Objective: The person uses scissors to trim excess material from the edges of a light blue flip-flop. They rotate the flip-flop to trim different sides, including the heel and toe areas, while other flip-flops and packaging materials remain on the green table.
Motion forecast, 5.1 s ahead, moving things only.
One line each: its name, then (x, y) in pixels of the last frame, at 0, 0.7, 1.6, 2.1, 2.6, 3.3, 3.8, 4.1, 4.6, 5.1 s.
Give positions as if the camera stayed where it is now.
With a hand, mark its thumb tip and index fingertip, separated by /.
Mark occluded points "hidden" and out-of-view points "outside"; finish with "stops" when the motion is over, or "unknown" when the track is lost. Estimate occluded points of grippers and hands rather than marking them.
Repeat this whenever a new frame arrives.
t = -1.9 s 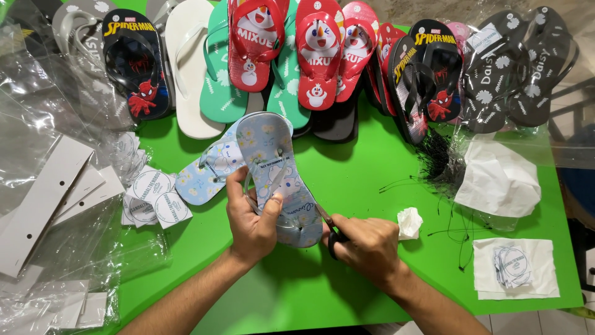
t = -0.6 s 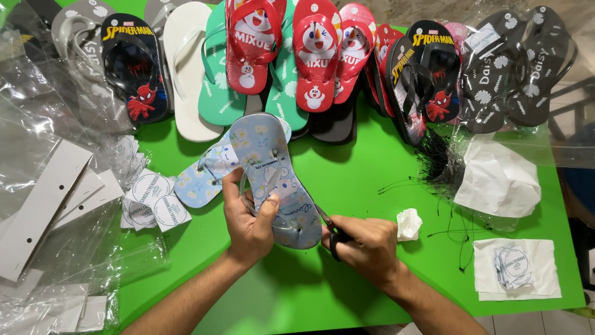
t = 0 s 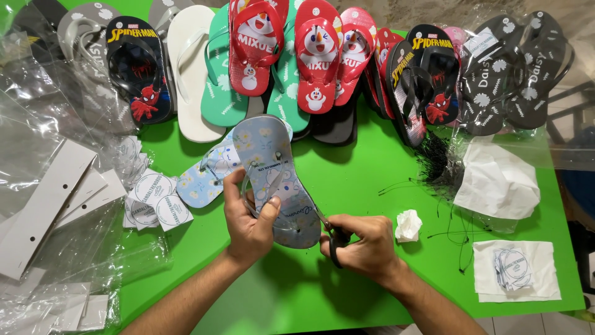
black-handled scissors: (332, 231) (331, 229) (332, 228) (332, 227) (332, 226) (333, 225) (337, 221) (333, 223) (339, 220) (337, 226)
right hand: (325, 237)/(326, 223) (325, 229)/(327, 227) (322, 227)/(328, 224) (324, 228)/(326, 216) (327, 223)/(327, 221) (323, 225)/(330, 220) (327, 220)/(332, 219) (325, 225)/(331, 220) (327, 221)/(333, 218) (316, 246)/(335, 219)

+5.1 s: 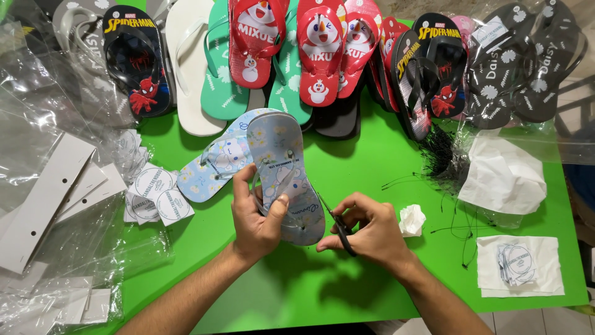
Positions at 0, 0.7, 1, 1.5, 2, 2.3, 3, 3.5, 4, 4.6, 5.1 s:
left hand: (282, 197)/(262, 166) (286, 202)/(266, 175) (286, 201)/(266, 176) (290, 203)/(270, 177) (286, 199)/(266, 171) (288, 200)/(269, 172) (287, 200)/(267, 172) (287, 201)/(270, 173) (287, 202)/(269, 175) (281, 195)/(263, 166) (284, 199)/(267, 169)
right hand: (317, 244)/(336, 216) (311, 249)/(341, 223) (316, 245)/(344, 223) (312, 249)/(344, 224) (319, 247)/(348, 224) (317, 252)/(346, 227) (320, 247)/(347, 230) (313, 248)/(349, 228) (312, 245)/(345, 230) (321, 249)/(352, 224) (317, 251)/(350, 226)

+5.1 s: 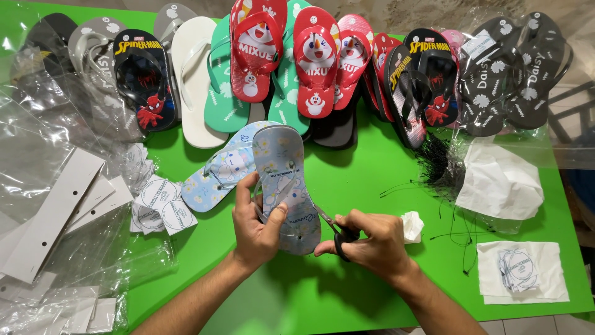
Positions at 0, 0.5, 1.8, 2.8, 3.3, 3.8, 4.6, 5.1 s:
right hand: (316, 256)/(348, 231) (318, 250)/(344, 230) (319, 247)/(346, 228) (328, 231)/(348, 230) stops

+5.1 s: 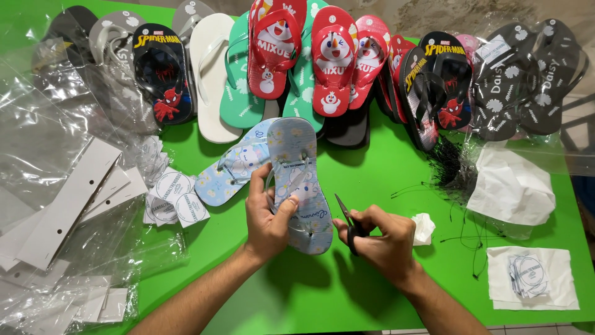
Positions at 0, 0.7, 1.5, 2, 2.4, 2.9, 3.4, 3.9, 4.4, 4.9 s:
black-handled scissors: (351, 222) (344, 229) (345, 229) (345, 226) (345, 227) (347, 227) (349, 226) (340, 227) stops
right hand: (335, 226)/(356, 225) (335, 230)/(348, 226) (334, 234)/(349, 227) (336, 232)/(352, 231) (337, 230)/(349, 223) (335, 234)/(355, 227) (336, 234)/(352, 227) (332, 234)/(346, 227) (329, 228)/(339, 220) (329, 225)/(342, 219)

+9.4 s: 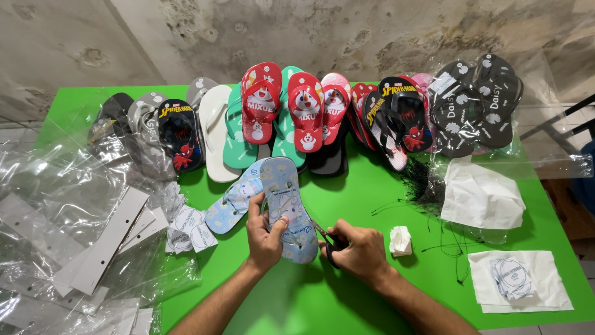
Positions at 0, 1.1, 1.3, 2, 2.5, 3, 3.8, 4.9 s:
light blue flip-flop: (287, 209) (296, 226) (295, 238) (289, 207) (283, 212) (286, 208) (269, 211) (272, 210)
black-handled scissors: (328, 239) (359, 219) (356, 215) (344, 236) (336, 243) (338, 244) (326, 231) (327, 231)
left hand: (284, 219)/(273, 198) (285, 224)/(304, 204) (284, 223)/(315, 218) (295, 235)/(298, 192) (308, 230)/(300, 196) (297, 225)/(300, 200) (295, 221)/(287, 210) (298, 223)/(272, 197)
right hand: (319, 245)/(333, 237) (334, 218)/(358, 193) (334, 222)/(357, 195) (326, 234)/(343, 224) (322, 243)/(334, 231) (321, 242)/(335, 230) (314, 240)/(327, 220) (327, 230)/(326, 225)

